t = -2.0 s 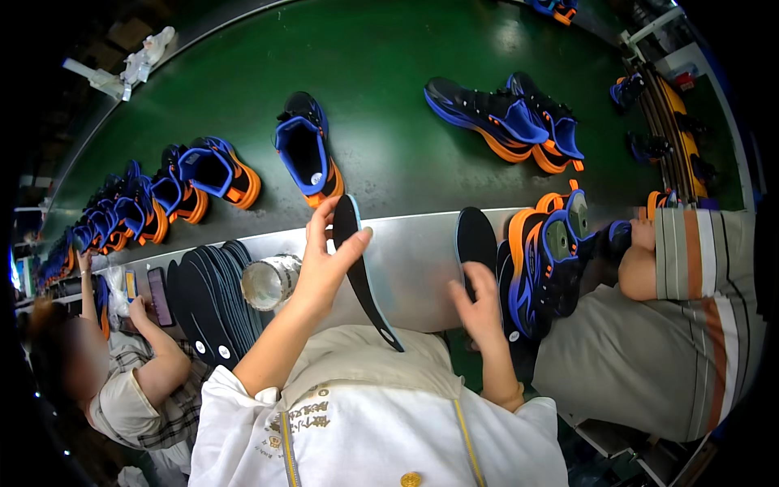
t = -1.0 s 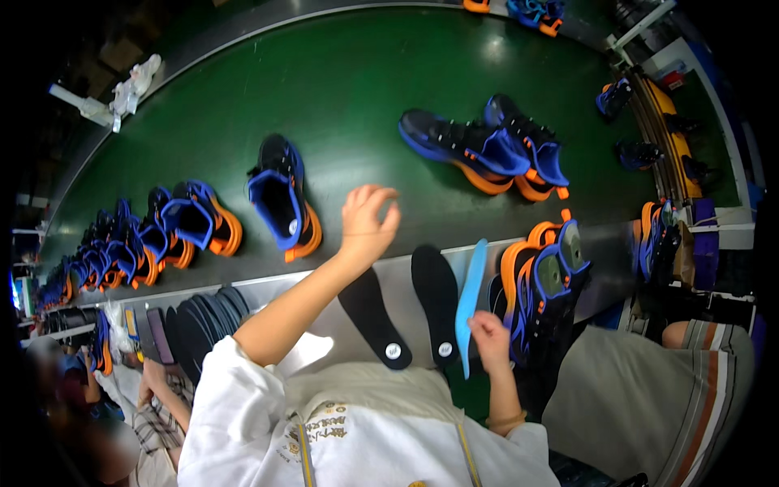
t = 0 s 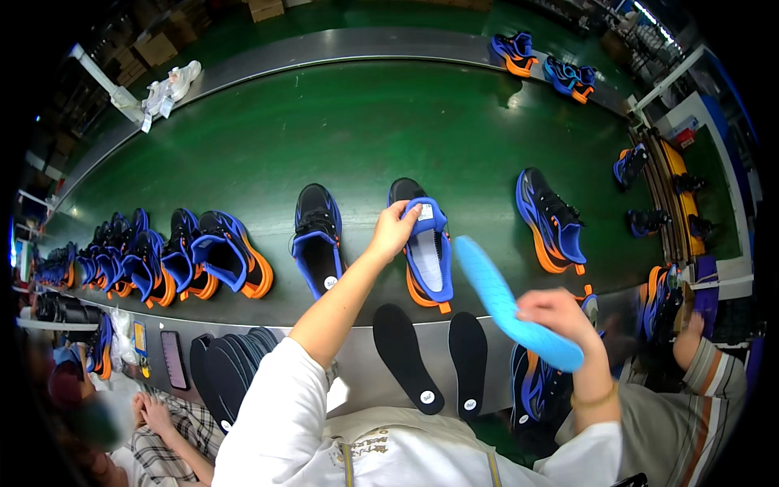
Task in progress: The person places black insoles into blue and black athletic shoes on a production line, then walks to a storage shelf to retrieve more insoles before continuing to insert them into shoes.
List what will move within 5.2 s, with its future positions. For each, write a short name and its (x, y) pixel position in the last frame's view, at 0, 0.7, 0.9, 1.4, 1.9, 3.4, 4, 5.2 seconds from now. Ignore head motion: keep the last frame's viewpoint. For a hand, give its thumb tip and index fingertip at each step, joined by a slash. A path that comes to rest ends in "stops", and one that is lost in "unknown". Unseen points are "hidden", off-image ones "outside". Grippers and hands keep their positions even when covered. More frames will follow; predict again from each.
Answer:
black and blue athletic shoe with orange heel: (422, 243) (425, 238) (426, 240) (423, 240) (428, 242) (364, 213) stops
black and blue athletic shoe with orange heel: (550, 222) (550, 222) (550, 222) (550, 222) (550, 222) (550, 222) (501, 209) (462, 230)
black insole with blue underside: (405, 358) (405, 358) (405, 358) (405, 358) (405, 358) (430, 345) (500, 347) (476, 238)
black insole with blue underside: (514, 307) (436, 245) (439, 254) (432, 250) (435, 254) (373, 224) stops
left hand: (420, 208)/(418, 205) (431, 217)/(423, 206) (436, 212)/(423, 206) (424, 211)/(418, 215) (429, 217)/(421, 219) (538, 207)/(538, 180) (487, 160)/(473, 156) (471, 200)/(461, 199)
right hand: (519, 316)/(518, 316) (437, 259)/(441, 255) (448, 281)/(459, 271) (434, 262)/(439, 261) (440, 271)/(442, 270) (438, 391)/(449, 368) (511, 383)/(510, 373) (480, 245)/(484, 246)

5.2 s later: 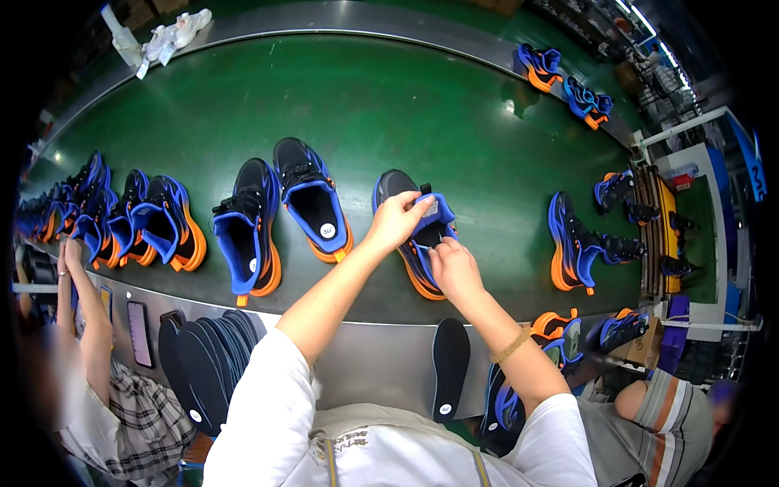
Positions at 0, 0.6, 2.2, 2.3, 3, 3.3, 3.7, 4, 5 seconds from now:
black and blue athletic shoe with orange heel: (415, 231) (415, 234) (420, 237) (420, 238) (437, 247) (418, 245) (391, 224) stops
black and blue athletic shoe with orange heel: (572, 243) (572, 243) (572, 243) (572, 243) (557, 242) (493, 246) (493, 246) (492, 242) (477, 247)
black insole with blue underside: (428, 243) (432, 244) (435, 266) (437, 266) (443, 259) (427, 255) (405, 243) stops
black insole with blue underside: (450, 369) (450, 369) (450, 369) (450, 369) (450, 369) (450, 369) (475, 363) (502, 365) (495, 262)
left hand: (431, 200)/(421, 196) (430, 205)/(420, 202) (415, 255)/(428, 241) (414, 252)/(427, 238) (413, 226)/(412, 207) (410, 210)/(417, 197) (505, 245)/(524, 213) (518, 229)/(509, 207) (496, 225)/(481, 223)
right hand: (434, 251)/(438, 252) (431, 258)/(434, 259) (450, 321)/(455, 315) (448, 319)/(454, 313) (547, 273)/(553, 268) (485, 315)/(500, 293) (461, 393)/(481, 381) (499, 392)/(501, 390) (501, 285)/(505, 280)

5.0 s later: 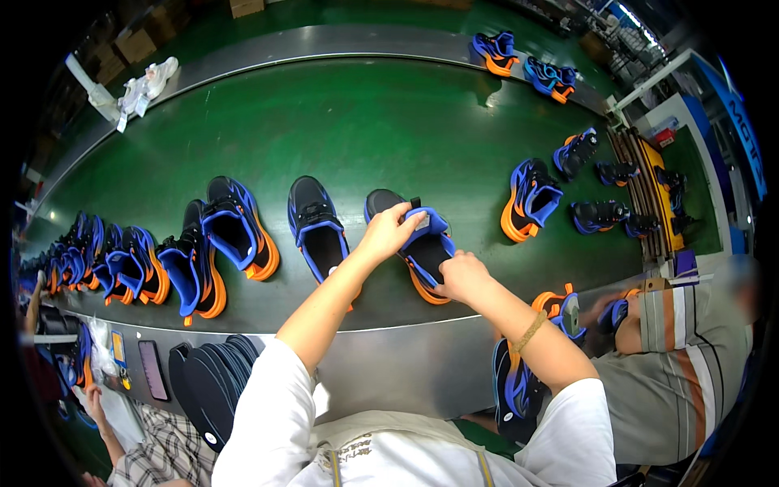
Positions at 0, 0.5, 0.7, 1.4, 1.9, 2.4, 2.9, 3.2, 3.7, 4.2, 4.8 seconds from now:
black and blue athletic shoe with orange heel: (414, 243) (410, 244) (411, 244) (414, 243) (398, 244) (363, 259) stops
black and blue athletic shoe with orange heel: (531, 200) (531, 200) (531, 200) (531, 200) (531, 200) (531, 199) (498, 231) (469, 262) stops
black insole with blue underside: (431, 256) (419, 256) (421, 258) (428, 260) (406, 249) (394, 257) stops
left hand: (422, 216)/(409, 218) (412, 215)/(405, 226) (413, 217)/(408, 226) (425, 231)/(410, 208) (377, 217)/(369, 202) (315, 360)/(311, 359) (332, 387)/(328, 375) (363, 390)/(367, 384) unknown
right hand: (446, 280)/(452, 274) (430, 273)/(432, 268) (436, 278)/(438, 273) (440, 297)/(445, 285) (483, 293)/(505, 268) (538, 206)/(547, 204) (504, 268)/(518, 246) (434, 426)/(439, 418) outside outside outside

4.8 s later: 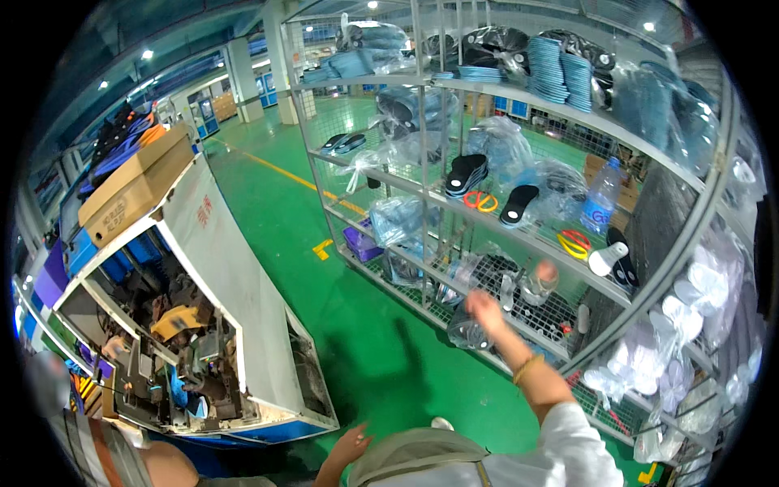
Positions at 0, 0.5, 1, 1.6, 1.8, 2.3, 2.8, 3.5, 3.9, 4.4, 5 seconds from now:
stack of black and blue insoles: (466, 174) (464, 171) (457, 169) outside outside hidden hidden hidden hidden hidden hidden
left hand: (371, 438)/(364, 427) (356, 416)/(345, 416) (364, 436)/(355, 437) outside outside outside unknown
right hand: (471, 299)/(469, 304) (456, 180)/(473, 191) (447, 169)/(462, 175) outside outside unknown

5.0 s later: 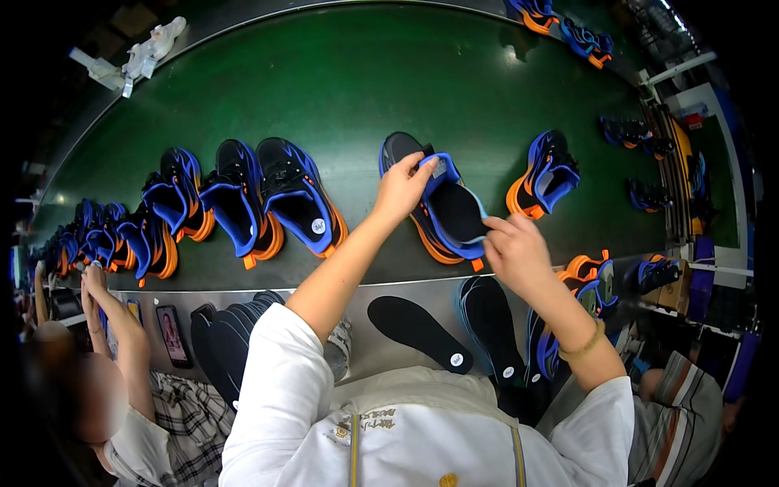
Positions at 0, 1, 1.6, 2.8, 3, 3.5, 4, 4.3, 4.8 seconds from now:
black and blue athletic shoe with orange heel: (543, 175) (543, 175) (543, 175) (543, 175) (543, 175) (520, 178) (491, 200) stops
black insole with blue underside: (460, 212) (451, 201) (449, 203) (453, 230) stops
black insole with blue underside: (493, 329) (493, 329) (493, 329) (519, 312) (517, 320) (576, 296) (533, 236) (551, 244) (522, 229)
left hand: (432, 160)/(421, 155) (439, 166)/(432, 168) (430, 163)/(420, 148) (431, 82)/(427, 83) (544, 147)/(552, 126) (532, 159)/(532, 135) (509, 166)/(492, 168) (506, 175)/(492, 174) (504, 178)/(491, 173)
right hand: (490, 243)/(493, 241) (448, 220)/(450, 218) (450, 230)/(452, 226) (513, 341)/(526, 318) (513, 360)/(528, 337) (578, 330)/(584, 320) (525, 250)/(524, 247) (551, 243)/(549, 247) (520, 237)/(521, 238)

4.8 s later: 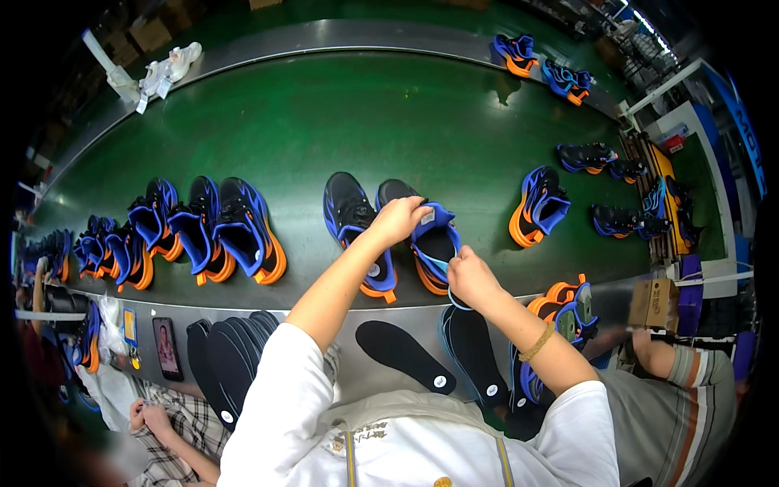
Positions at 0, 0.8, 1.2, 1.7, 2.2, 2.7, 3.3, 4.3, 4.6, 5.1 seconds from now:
black and blue athletic shoe with orange heel: (421, 235) (420, 233) (423, 234) (425, 237) (420, 234) (433, 237) (422, 237) (424, 228) (425, 231) (445, 234)
black insole with blue underside: (444, 259) (435, 244) (438, 242) (435, 249) (439, 250) (456, 256) (450, 272) (450, 266) (449, 265) (457, 256)
left hand: (430, 210)/(421, 206) (432, 209)/(421, 204) (435, 213)/(424, 205) (436, 216)/(424, 206) (430, 230)/(424, 211) (436, 234)/(442, 216) (434, 269)/(431, 263) (433, 272)/(433, 267) (423, 279)/(418, 277) (519, 234)/(517, 231)
right hand: (450, 268)/(453, 269) (441, 263)/(444, 260) (434, 260)/(439, 259) (442, 267)/(446, 264) (453, 285)/(457, 276) (464, 307)/(466, 294) (460, 297)/(468, 292) (456, 308)/(468, 294) (452, 308)/(465, 295) (499, 333)/(512, 312)

